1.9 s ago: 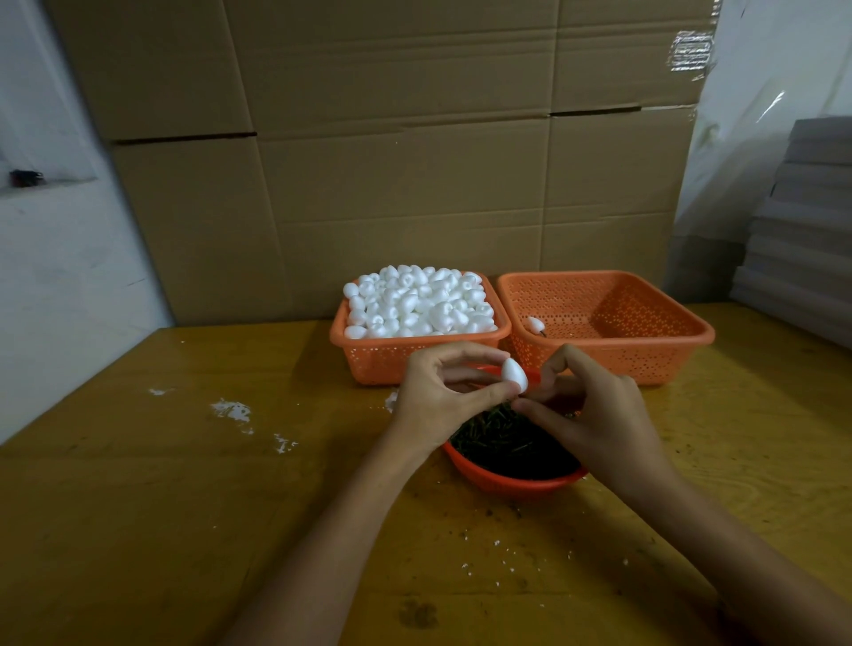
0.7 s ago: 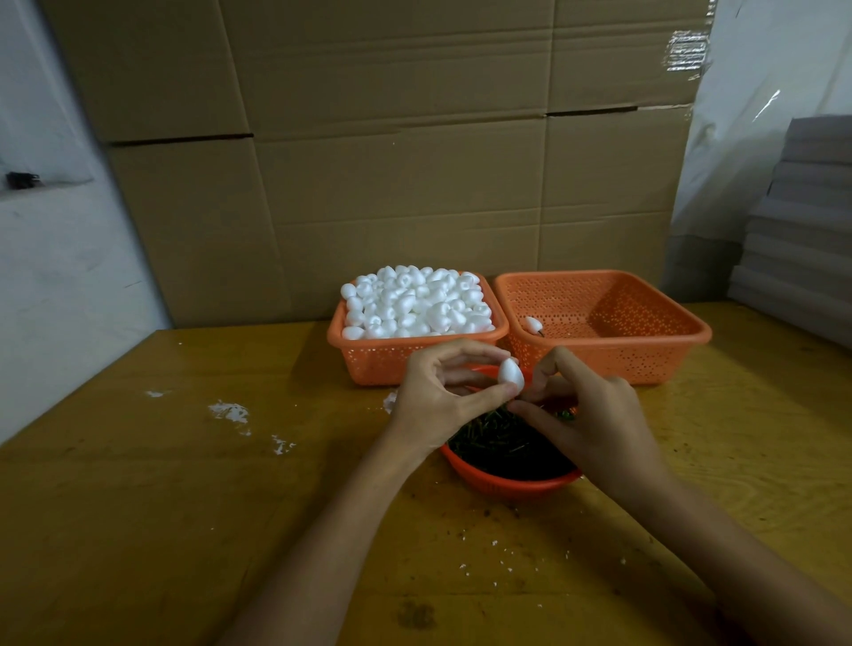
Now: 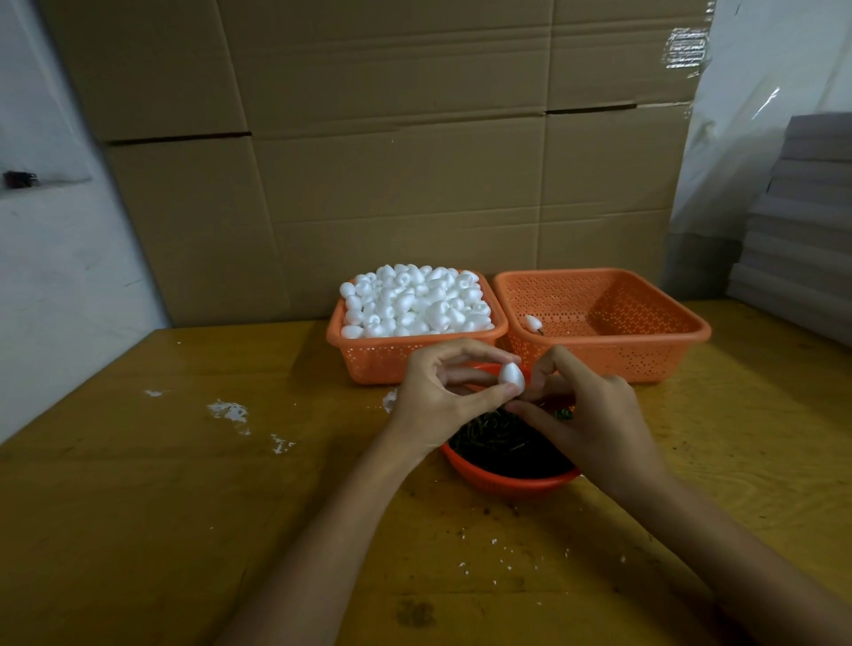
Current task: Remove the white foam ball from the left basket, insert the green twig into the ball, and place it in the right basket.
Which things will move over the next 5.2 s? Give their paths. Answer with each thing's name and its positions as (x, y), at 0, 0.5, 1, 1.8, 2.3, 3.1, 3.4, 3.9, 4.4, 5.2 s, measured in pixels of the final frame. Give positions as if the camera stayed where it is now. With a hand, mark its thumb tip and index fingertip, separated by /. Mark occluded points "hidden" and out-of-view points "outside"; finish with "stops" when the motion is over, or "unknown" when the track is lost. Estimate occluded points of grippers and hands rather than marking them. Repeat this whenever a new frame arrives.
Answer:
white foam ball: (511, 378) (512, 384) (514, 389) (511, 379) (510, 372) (594, 326) (595, 327) (569, 332) stops
green twig: hidden hidden hidden (506, 398) (510, 391) (614, 329) (612, 328) hidden hidden hidden
left hand: (515, 382)/(508, 358) (514, 386)/(512, 361) (519, 394)/(508, 349) (509, 377)/(503, 359) (505, 368)/(497, 352) (435, 332)/(445, 341) (435, 332)/(442, 339) (418, 353)/(391, 316) (422, 356)/(402, 328) (423, 342)/(404, 321)
right hand: (511, 407)/(534, 386) (512, 407)/(534, 385) (516, 406)/(536, 382) (512, 408)/(538, 386) (514, 403)/(541, 386) (613, 338)/(616, 327) (609, 336)/(614, 322) (610, 328)/(625, 309) (605, 332)/(622, 311) (601, 335)/(614, 312)

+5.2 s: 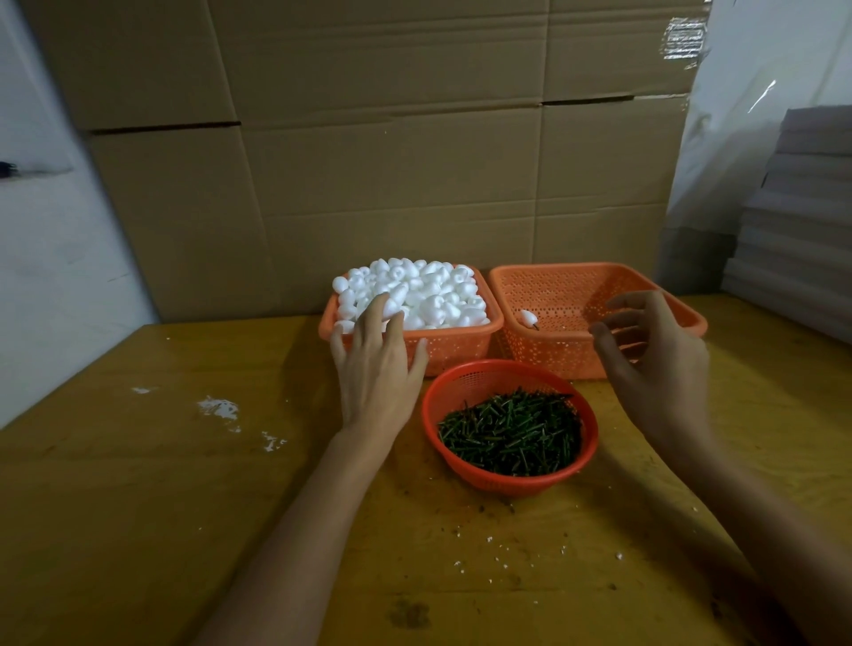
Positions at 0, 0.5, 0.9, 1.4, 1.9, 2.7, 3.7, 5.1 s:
white foam ball: (395, 298) (422, 305) (451, 341) (474, 359) (500, 375) (496, 368) (495, 373) (499, 380)
left hand: (418, 338)/(398, 316) (416, 328)/(424, 312) (435, 348)/(450, 336) (477, 368)/(483, 342) (500, 384)/(501, 360) (495, 381)/(495, 354) (494, 393)/(480, 342) (503, 397)/(495, 351)
right hand: (598, 329)/(611, 306) (526, 392)/(525, 409) (519, 415)/(514, 434) (512, 422)/(527, 442) (511, 426)/(517, 442) stops

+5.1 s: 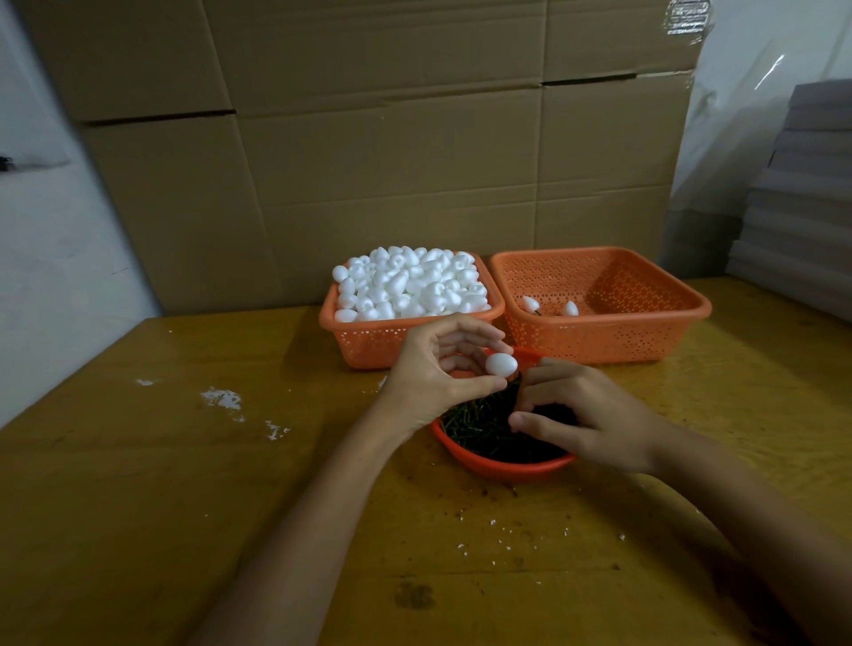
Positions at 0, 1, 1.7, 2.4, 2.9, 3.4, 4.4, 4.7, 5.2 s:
white foam ball: (501, 365) (497, 355) (492, 349) (495, 347) (492, 345) (480, 340) (496, 351) stops
green twig: hidden hidden hidden hidden (514, 391) (525, 359) stops
left hand: (504, 382)/(496, 336) (506, 364)/(492, 302) (499, 362)/(493, 333) (497, 353)/(493, 331) (489, 345)/(484, 327) (482, 347)/(470, 334) (497, 365)/(484, 331) (500, 370)/(489, 335) (500, 370)/(498, 340)
right hand: (510, 412)/(522, 431) (509, 412)/(523, 431) (516, 428)/(510, 423) (524, 411)/(512, 402) (526, 398)/(507, 385) (534, 363)/(533, 348) stops

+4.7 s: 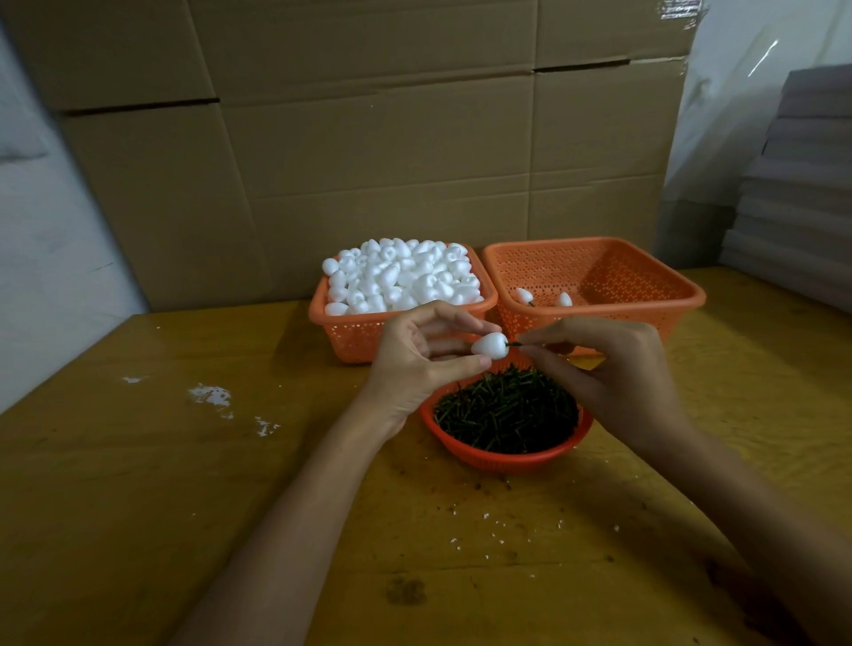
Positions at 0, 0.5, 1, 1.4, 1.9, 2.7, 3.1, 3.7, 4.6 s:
white foam ball: (491, 346) (492, 347) (495, 352) (498, 349) (501, 351) (600, 294) (596, 296) (562, 305) (562, 305)
green twig: (514, 344) (515, 348) (514, 354) (505, 370) (497, 373) (616, 297) (612, 295) hidden hidden
left hand: (493, 362)/(480, 326) (493, 362)/(490, 331) (493, 365)/(494, 336) (494, 353)/(489, 317) (500, 353)/(495, 331) (487, 334)/(488, 311) (481, 330)/(484, 313) (413, 296)/(416, 308) (429, 310)/(435, 272)
right hand: (532, 350)/(523, 335) (530, 355)/(523, 341) (527, 356)/(521, 347) (510, 378)/(524, 351) (503, 381)/(520, 349) (618, 305)/(620, 292) (619, 304)/(617, 291) (615, 303)/(633, 270) (582, 313)/(594, 281)

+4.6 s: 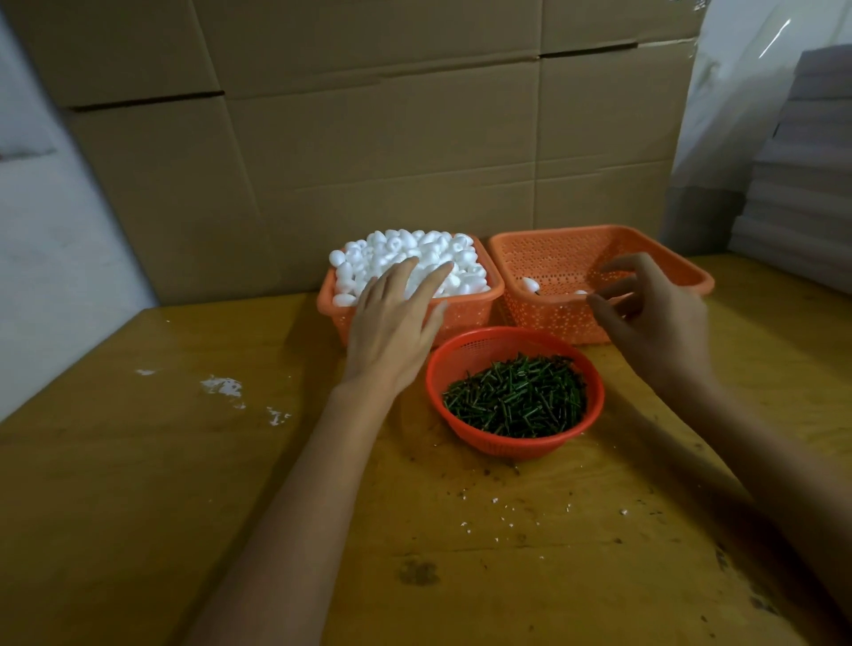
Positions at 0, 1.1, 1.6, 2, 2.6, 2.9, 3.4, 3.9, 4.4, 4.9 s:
white foam ball: hidden (431, 291) (452, 327) (469, 339) stops
left hand: (437, 300)/(442, 262) (442, 289)/(432, 288) (460, 333)/(449, 314) (473, 343)/(465, 320) (482, 344)/(473, 324) (484, 357)/(475, 318) (487, 354)/(443, 275) (486, 354)/(446, 294) (483, 351)/(441, 298) (484, 355)/(447, 302)
right hand: (590, 301)/(602, 269) (564, 313)/(571, 279) (521, 400)/(514, 392) (526, 409)/(514, 404) stops

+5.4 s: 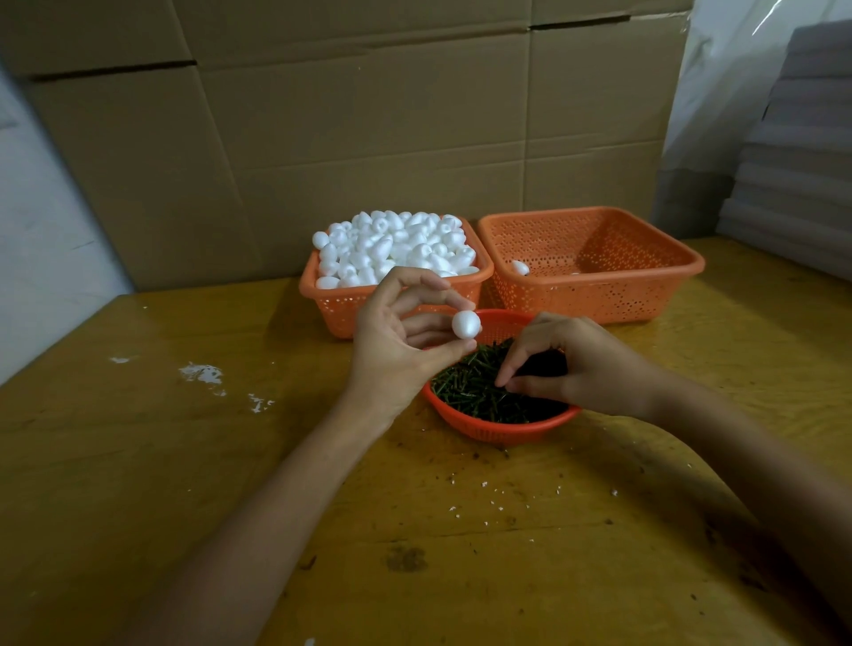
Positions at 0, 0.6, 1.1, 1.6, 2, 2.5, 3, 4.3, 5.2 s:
white foam ball: (466, 325) (472, 330) (478, 332) (479, 323) (474, 315) (458, 305) (448, 311) (452, 300) (456, 303)
green twig: hidden hidden hidden hidden hidden hidden hidden (505, 373) (486, 334)
left hand: (476, 344)/(443, 292) (484, 349)/(455, 302) (484, 356)/(466, 322) (489, 344)/(470, 279) (475, 328)/(476, 289) (458, 312)/(445, 266) (453, 328)/(452, 298) (455, 313)/(447, 286) (461, 312)/(450, 291)
right hand: (513, 390)/(500, 385) (513, 391)/(499, 385) (512, 389)/(499, 384) (511, 391)/(498, 384) (512, 389)/(499, 385) (512, 389)/(499, 384) (513, 388)/(500, 384) (517, 375)/(501, 372) (502, 373)/(483, 350)

